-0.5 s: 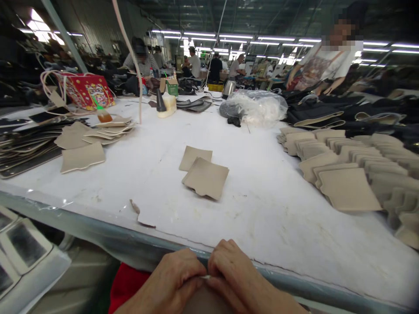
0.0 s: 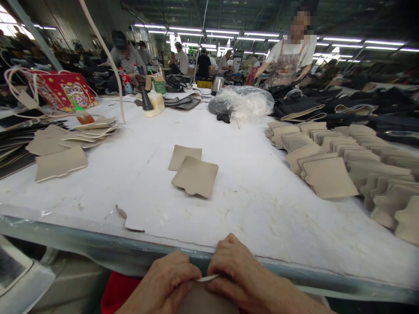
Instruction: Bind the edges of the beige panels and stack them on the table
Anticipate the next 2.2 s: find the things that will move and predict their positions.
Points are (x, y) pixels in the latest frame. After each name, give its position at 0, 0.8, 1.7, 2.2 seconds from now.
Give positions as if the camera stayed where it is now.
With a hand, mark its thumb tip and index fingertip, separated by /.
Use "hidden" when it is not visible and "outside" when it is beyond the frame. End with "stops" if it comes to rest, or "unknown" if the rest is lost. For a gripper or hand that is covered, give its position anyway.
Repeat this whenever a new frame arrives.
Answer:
beige panel: (207, 299) (216, 297) (202, 298) (201, 303)
left hand: (194, 279)/(199, 293) (208, 273)/(205, 285) (191, 291)/(191, 293) (197, 279)/(178, 296)
right hand: (212, 287)/(213, 286) (221, 279)/(232, 289) (210, 283)/(208, 289) (204, 283)/(218, 295)

